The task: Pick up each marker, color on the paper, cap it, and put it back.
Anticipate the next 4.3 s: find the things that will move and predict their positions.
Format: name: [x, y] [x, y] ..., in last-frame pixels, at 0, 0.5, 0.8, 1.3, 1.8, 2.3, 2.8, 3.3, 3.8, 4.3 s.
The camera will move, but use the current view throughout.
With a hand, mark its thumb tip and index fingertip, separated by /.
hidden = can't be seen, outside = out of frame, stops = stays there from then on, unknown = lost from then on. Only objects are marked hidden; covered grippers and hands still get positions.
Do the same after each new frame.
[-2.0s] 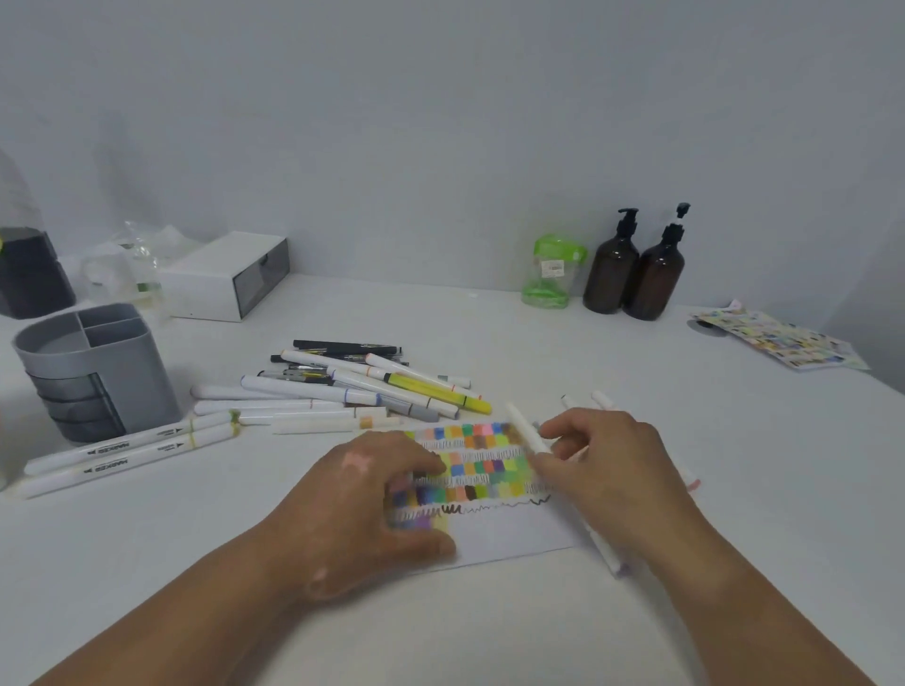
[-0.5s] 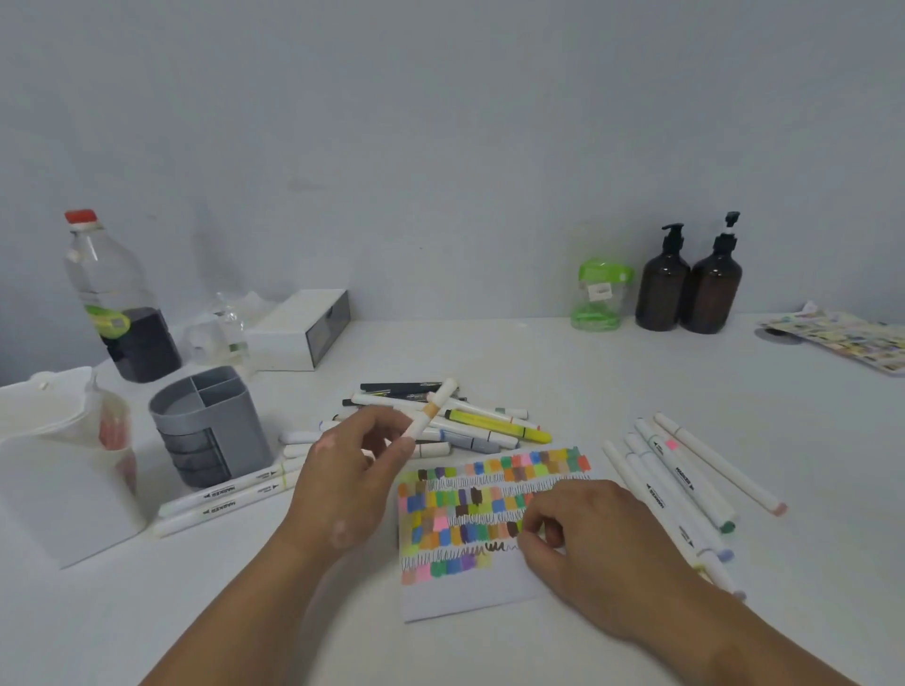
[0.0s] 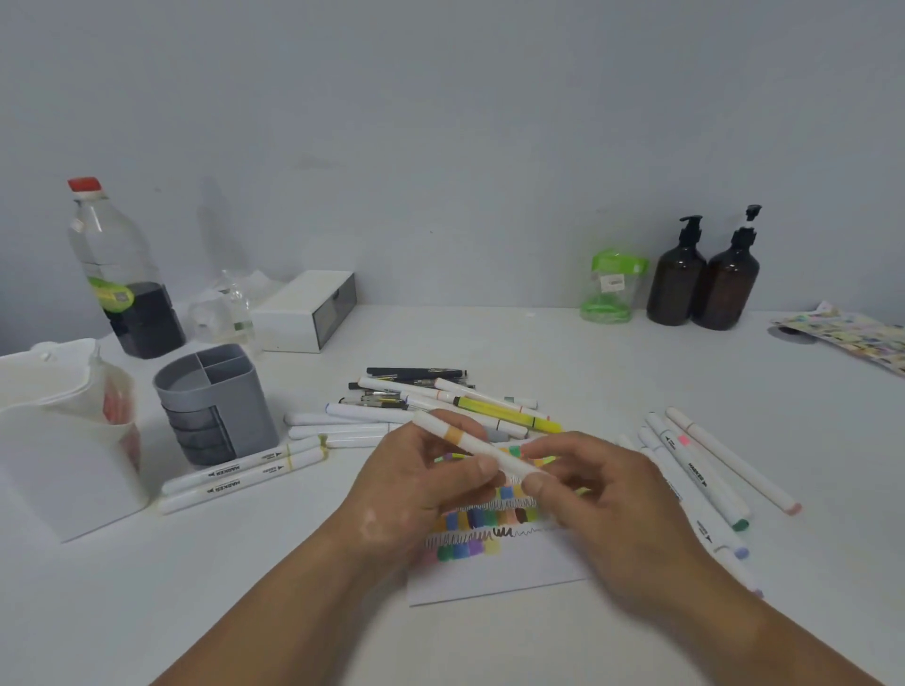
white marker with orange band: [484, 453] [525, 472] [555, 478] [575, 499] [563, 508] [566, 507] [570, 505] [570, 501] [642, 452] [633, 451]
left hand: [496, 467]/[486, 443] [508, 473]/[531, 488] [533, 480]/[561, 496] [520, 587]/[511, 508] [520, 584]/[508, 507] [519, 584]/[508, 507] [519, 583]/[507, 505] [519, 583]/[509, 505] [446, 439]/[449, 430] [452, 451]/[457, 443]
right hand: [524, 481]/[521, 448] [539, 480]/[541, 457] [525, 493]/[526, 480] [531, 528]/[528, 524] [516, 532]/[512, 529] [522, 534]/[517, 532] [523, 532]/[519, 530] [524, 524]/[524, 524] [582, 463]/[593, 472] [573, 457]/[583, 459]

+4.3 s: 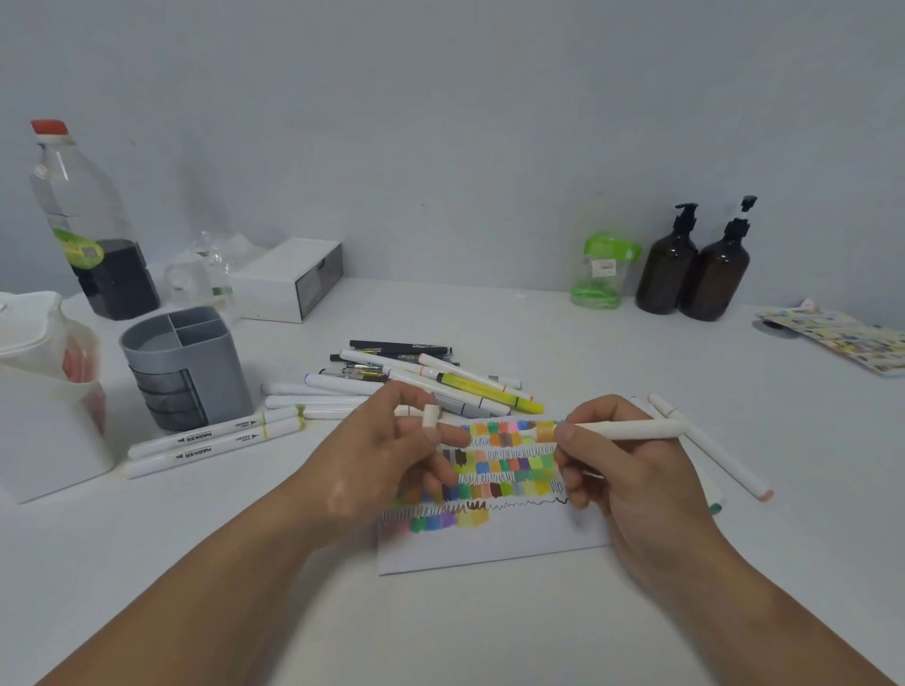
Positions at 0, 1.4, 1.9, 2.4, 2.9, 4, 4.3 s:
white marker with orange band: [615, 430] [548, 446] [511, 503] [614, 470] [601, 433] stops
white marker with blue band: [353, 385] [353, 385] [353, 385] [353, 385] [399, 388] [502, 450] [505, 458]
left hand: [432, 426]/[438, 419] [467, 446]/[489, 450] [471, 459]/[487, 449] [434, 437]/[442, 442] [395, 387]/[405, 384] [455, 459]/[468, 440] [494, 464]/[498, 472]
right hand: [553, 435]/[564, 438] [515, 458]/[516, 443] [499, 504]/[506, 509] [605, 435]/[614, 431] [531, 477]/[532, 478] [534, 450]/[538, 435] [518, 460]/[509, 443]

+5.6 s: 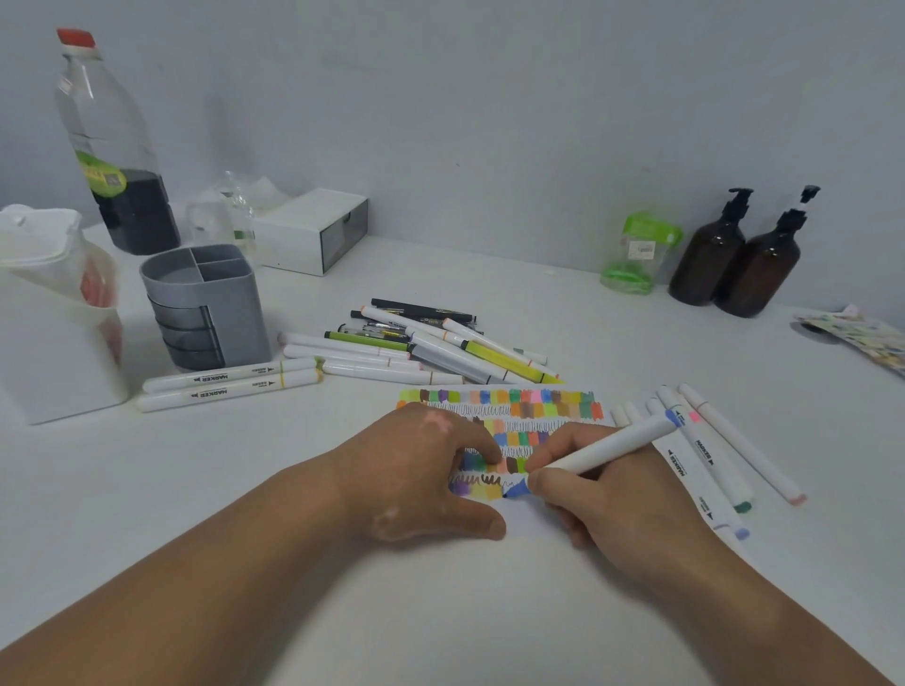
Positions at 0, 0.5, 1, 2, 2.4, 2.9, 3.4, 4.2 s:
white marker with blue band: [594, 454] [596, 451] [602, 448] [666, 419] [651, 413] [609, 423] [581, 417] [640, 442]
left hand: [517, 523]/[511, 452] [517, 524]/[509, 453] [516, 524]/[508, 453] [492, 432]/[488, 394] [485, 405]/[490, 394] [520, 433]/[548, 411] [493, 418]/[517, 404] [478, 423]/[479, 420]
right hand: [530, 476]/[532, 479] [531, 474]/[532, 477] [535, 470]/[535, 474] [582, 426]/[596, 430] [602, 415]/[591, 406] [573, 428]/[563, 424] [593, 408]/[541, 402] [637, 431]/[637, 419]

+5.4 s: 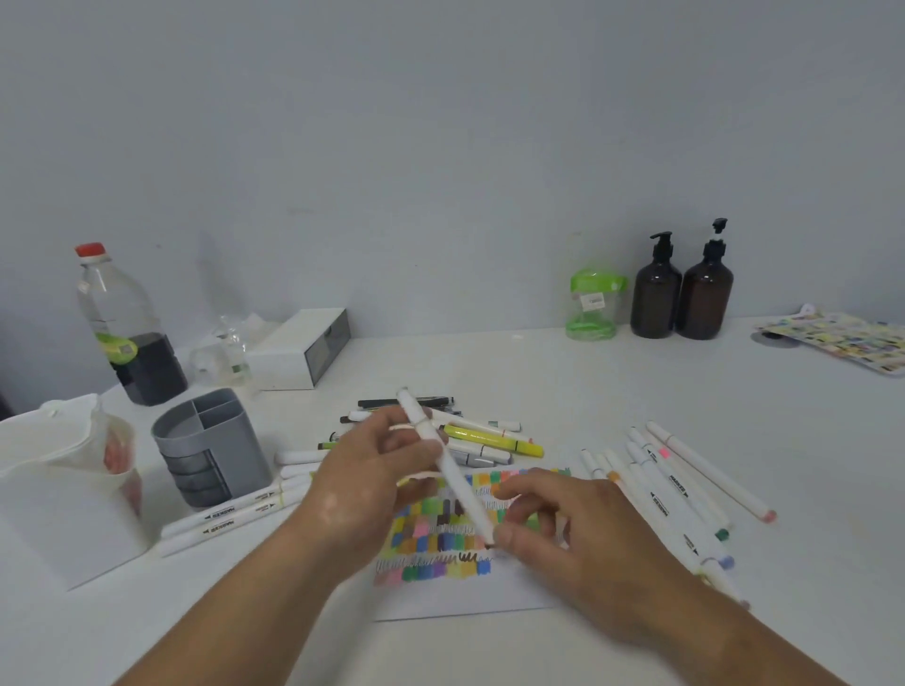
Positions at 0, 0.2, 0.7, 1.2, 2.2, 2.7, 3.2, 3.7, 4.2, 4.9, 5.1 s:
white marker with brown band: [445, 465] [479, 485] [512, 488] [582, 484] [550, 518] [555, 512] [560, 508] [564, 503] [606, 469] [563, 489] [559, 489]
left hand: [441, 450]/[436, 424] [461, 488]/[452, 466] [485, 504]/[509, 513] [504, 599]/[494, 521] [497, 582]/[494, 513] [497, 583]/[495, 514] [496, 584]/[492, 516] [492, 587]/[485, 518] [425, 483]/[441, 460] [483, 517]/[489, 507] [480, 520]/[489, 511]
right hand: [499, 533]/[489, 502] [501, 514]/[511, 486] [510, 506]/[506, 486] [550, 501]/[532, 504] [496, 552]/[492, 549] [503, 544]/[497, 546] [505, 540]/[504, 541] [505, 541]/[505, 544] [538, 485]/[543, 482] [523, 501]/[522, 499] [520, 501]/[520, 500]

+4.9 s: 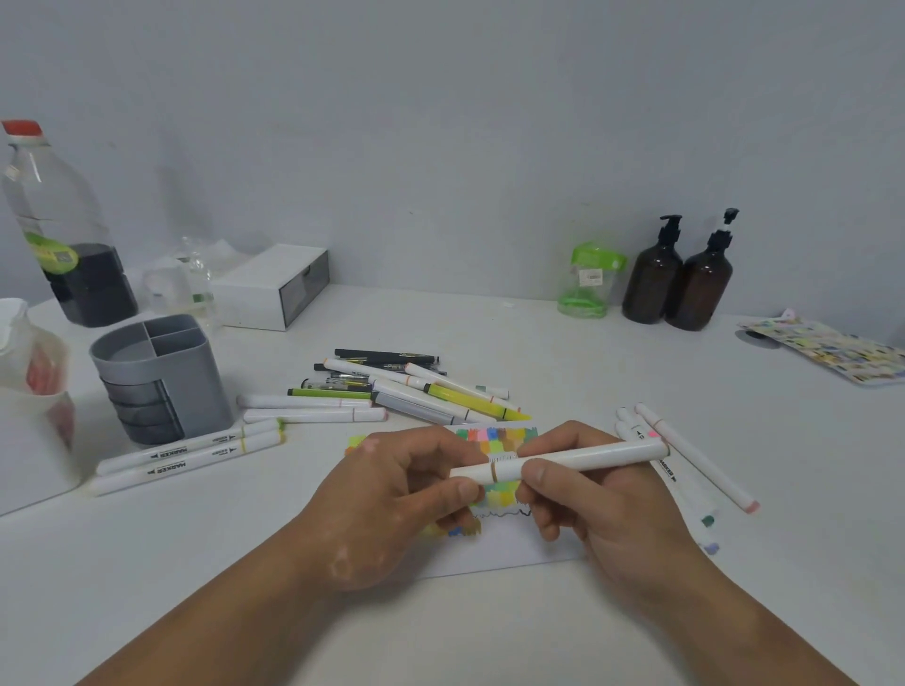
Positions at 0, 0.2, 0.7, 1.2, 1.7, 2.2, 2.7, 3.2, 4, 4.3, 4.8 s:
white marker with brown band: [560, 461] [557, 461] [521, 498] [590, 473] [562, 438] stops
white marker with yellow band: [187, 463] [187, 463] [187, 463] [187, 463] [213, 451] [297, 440] [483, 441] [519, 461] [569, 478] [562, 486] [561, 487]
left hand: [475, 483]/[483, 473] [472, 485]/[483, 477] [441, 457]/[463, 441] [453, 462]/[459, 463] [233, 437]/[254, 432] [287, 440]/[296, 437] [483, 457]/[471, 423] [481, 467]/[503, 449] [500, 556]/[487, 488] stops
right hand: [523, 470]/[521, 468] [523, 469]/[519, 469] [540, 473]/[517, 488] [587, 471]/[594, 457] [512, 513]/[514, 516] [508, 519]/[511, 526] [515, 475]/[521, 455] [533, 467]/[524, 449] [518, 502]/[510, 499] [509, 511]/[501, 510] [511, 509]/[503, 510]

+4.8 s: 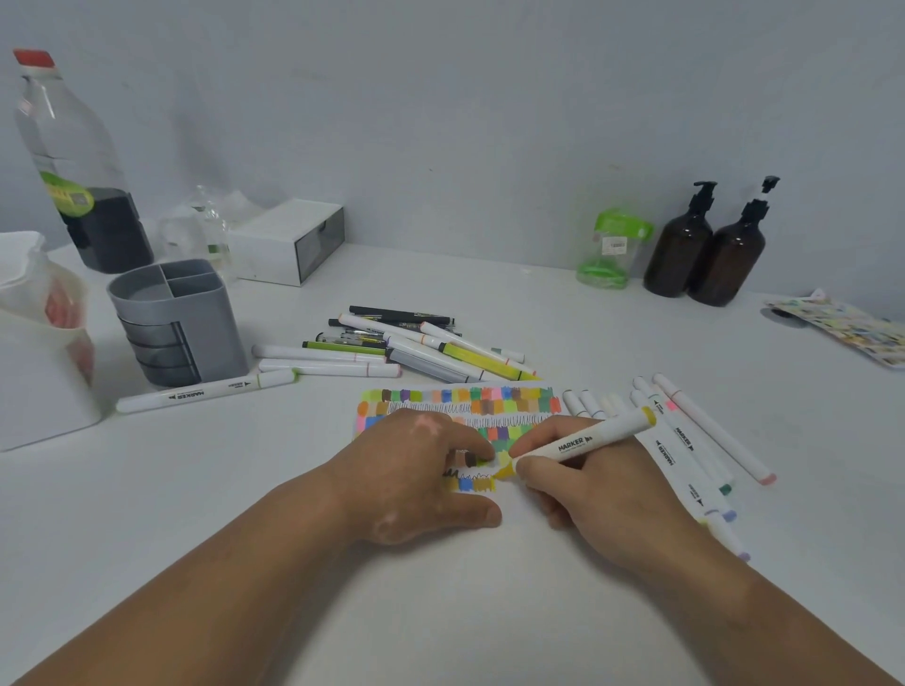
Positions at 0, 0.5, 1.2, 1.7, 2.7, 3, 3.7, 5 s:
white marker with yellow band: [580, 444] [585, 443] [591, 436] [644, 398] [595, 408] [548, 424] [614, 470] hidden
white marker with lime green band: [206, 390] [206, 390] [206, 390] [206, 390] [206, 390] [206, 390] [206, 390] [522, 400]
left hand: [508, 506]/[498, 443] [507, 509]/[499, 443] [508, 510]/[498, 447] [438, 389]/[456, 367] [495, 430]/[508, 416] [456, 399]/[477, 383] [434, 406]/[438, 414] [484, 400]/[476, 380]
right hand: [525, 466]/[518, 466] [527, 467]/[523, 469] [533, 466]/[527, 468] [568, 412]/[569, 407] [561, 414]/[544, 416] [600, 389]/[539, 411] [562, 423]/[587, 414] [535, 431]/[548, 409]

